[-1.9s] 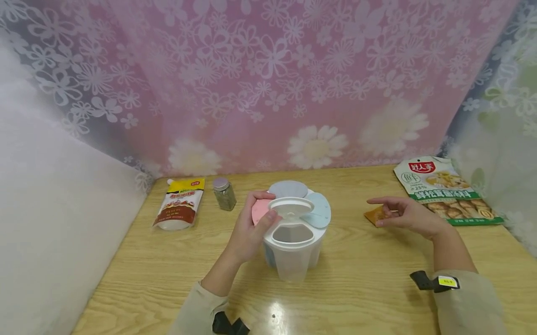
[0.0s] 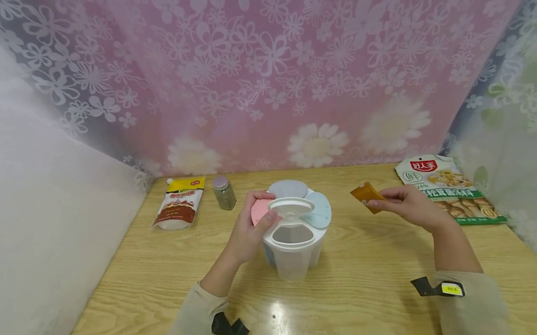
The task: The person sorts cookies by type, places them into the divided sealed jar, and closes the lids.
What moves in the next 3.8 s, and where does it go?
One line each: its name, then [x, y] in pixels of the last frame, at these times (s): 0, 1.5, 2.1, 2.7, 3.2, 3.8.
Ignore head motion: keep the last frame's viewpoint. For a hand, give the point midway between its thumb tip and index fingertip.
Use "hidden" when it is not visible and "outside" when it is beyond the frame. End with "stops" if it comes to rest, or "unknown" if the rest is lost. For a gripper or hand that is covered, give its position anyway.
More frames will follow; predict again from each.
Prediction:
orange wrapped cookie packet: [370, 197] [328, 225] [320, 225] [321, 224] [329, 220] [314, 226]
right hand: [376, 201] [333, 233] [321, 233] [320, 233] [328, 231] [319, 236]

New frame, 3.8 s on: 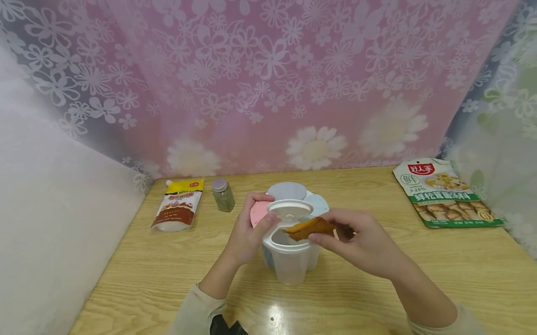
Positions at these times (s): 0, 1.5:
right hand: [318, 237] [312, 209]

